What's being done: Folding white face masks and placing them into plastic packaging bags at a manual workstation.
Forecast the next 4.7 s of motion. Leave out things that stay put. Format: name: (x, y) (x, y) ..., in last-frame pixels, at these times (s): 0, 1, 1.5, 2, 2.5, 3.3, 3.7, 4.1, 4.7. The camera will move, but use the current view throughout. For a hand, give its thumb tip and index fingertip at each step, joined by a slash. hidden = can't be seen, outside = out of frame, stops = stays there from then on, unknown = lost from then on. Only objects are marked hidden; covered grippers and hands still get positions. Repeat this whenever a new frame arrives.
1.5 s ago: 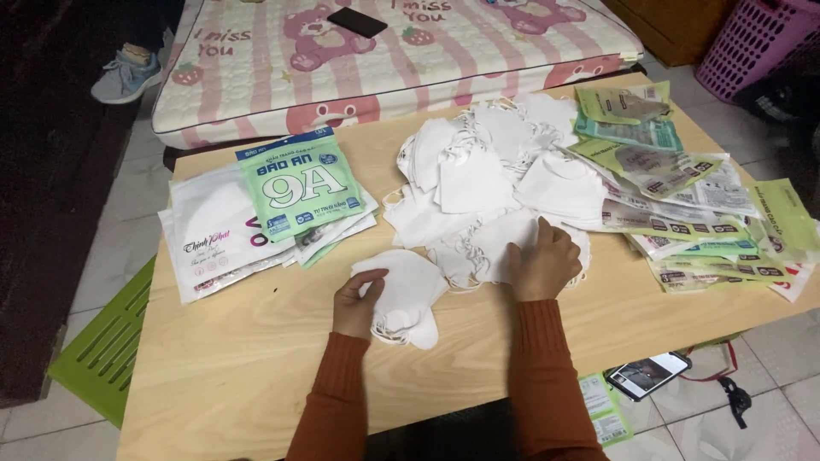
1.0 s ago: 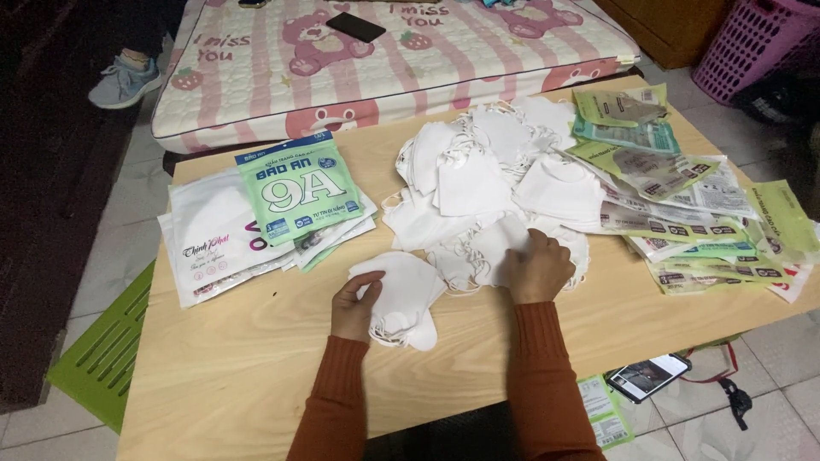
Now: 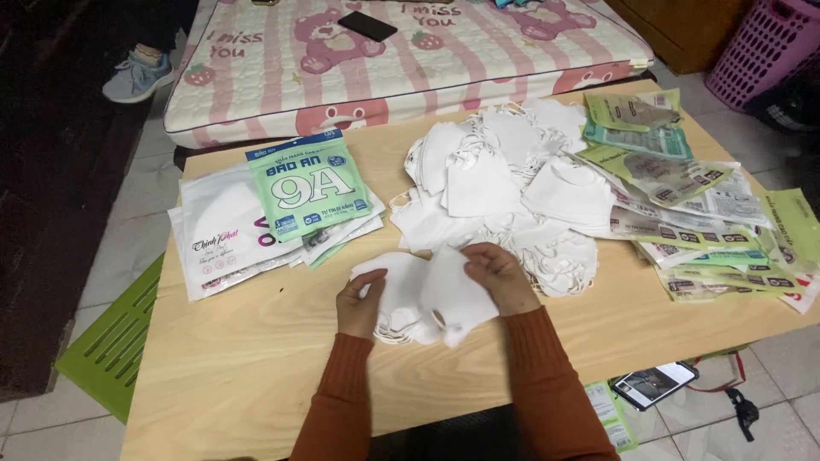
stack of white face masks: (397, 297) (412, 315) (410, 306) (409, 310) (409, 302) (405, 314) (386, 317) (387, 293) (394, 294)
single white face mask: (456, 295) (422, 301) (454, 265) (424, 312) (419, 299) hidden hidden hidden hidden
left hand: (383, 281)/(385, 273) (394, 289)/(402, 293) (392, 276)/(384, 288) (385, 276)/(390, 291) (372, 271)/(388, 279) (398, 289)/(392, 285) (372, 280)/(365, 262) (335, 271)/(360, 261) (356, 282)/(359, 254)
right hand: (462, 267)/(462, 250) (428, 273)/(429, 269) (475, 232)/(477, 234) (425, 292)/(429, 269) (442, 276)/(443, 268) (416, 277)/(412, 267) (410, 298)/(382, 278) (397, 319)/(406, 280) (392, 317)/(405, 285)

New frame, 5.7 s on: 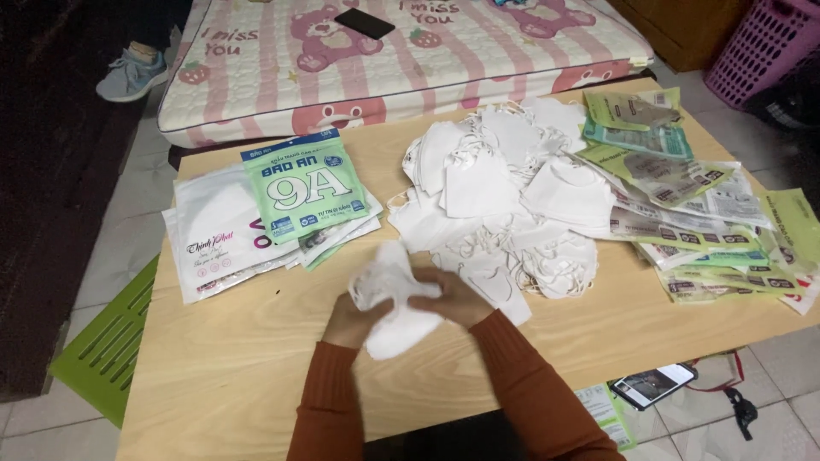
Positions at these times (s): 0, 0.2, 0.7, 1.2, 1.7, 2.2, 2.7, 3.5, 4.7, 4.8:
stack of white face masks: (395, 301) (375, 280) (380, 277) stops
left hand: (391, 304)/(380, 286) (365, 279)/(355, 270) (360, 274)/(364, 271) (363, 272)/(370, 271) (362, 273)/(370, 271) (366, 271)/(374, 271) (363, 272)/(371, 272) (363, 271)/(373, 271) stops
right hand: (402, 305)/(411, 275) (416, 286)/(411, 258) (417, 279)/(424, 234) (415, 277)/(416, 241) (420, 273)/(415, 257) (418, 277)/(409, 271) (431, 257)/(413, 268) (418, 269)/(411, 266) (411, 281)/(412, 258) (419, 272)/(409, 270)

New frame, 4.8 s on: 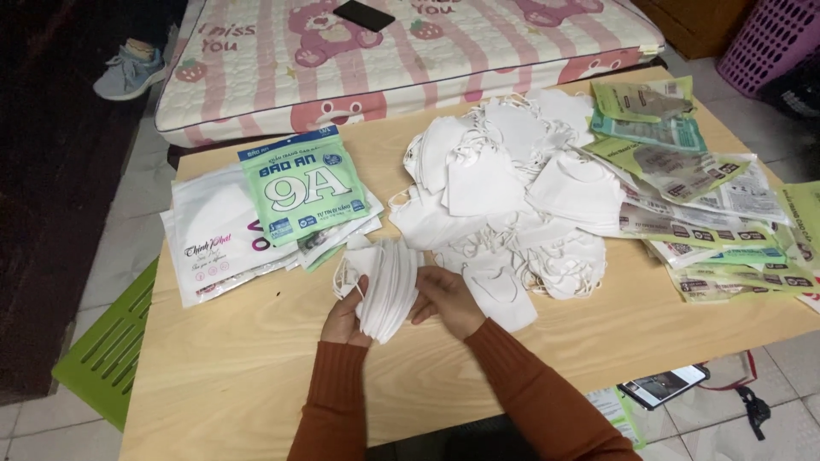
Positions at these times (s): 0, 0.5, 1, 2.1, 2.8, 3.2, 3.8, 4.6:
left hand: (365, 276)/(377, 276) (365, 276)/(377, 276) (365, 274)/(375, 273) (367, 279)/(374, 278) (368, 279)/(373, 277) (368, 281)/(373, 277) (371, 281)/(373, 276) (378, 283)/(359, 255)
right hand: (419, 280)/(409, 277) (416, 279)/(410, 266) (411, 291)/(412, 254) (417, 283)/(417, 254) (414, 284)/(418, 244) (404, 301)/(408, 264) (416, 289)/(420, 258) (407, 299)/(418, 254)

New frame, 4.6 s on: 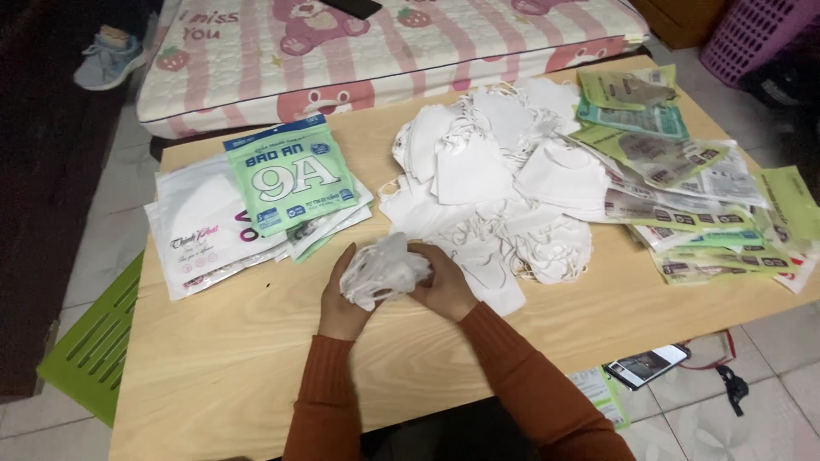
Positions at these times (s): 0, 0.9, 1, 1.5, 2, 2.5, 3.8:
stack of white face masks: (383, 271) (364, 261) (365, 261) (365, 262) (307, 272) (374, 297) (389, 310)
clear and yellow-green plastic bag: (674, 210) (674, 210) (674, 210) (663, 215) (490, 288) (316, 316) (316, 316)
left hand: (368, 273)/(348, 247) (374, 282)/(356, 269) (375, 282)/(356, 267) (373, 282)/(354, 268) (327, 291)/(313, 282) (381, 335)/(382, 313) (376, 317)/(371, 309)
right hand: (397, 289)/(408, 245) (625, 300)/(616, 308) (615, 228)/(617, 210) (655, 225)/(660, 219) (476, 334)/(474, 315) (390, 324)/(384, 294) (394, 310)/(417, 246)

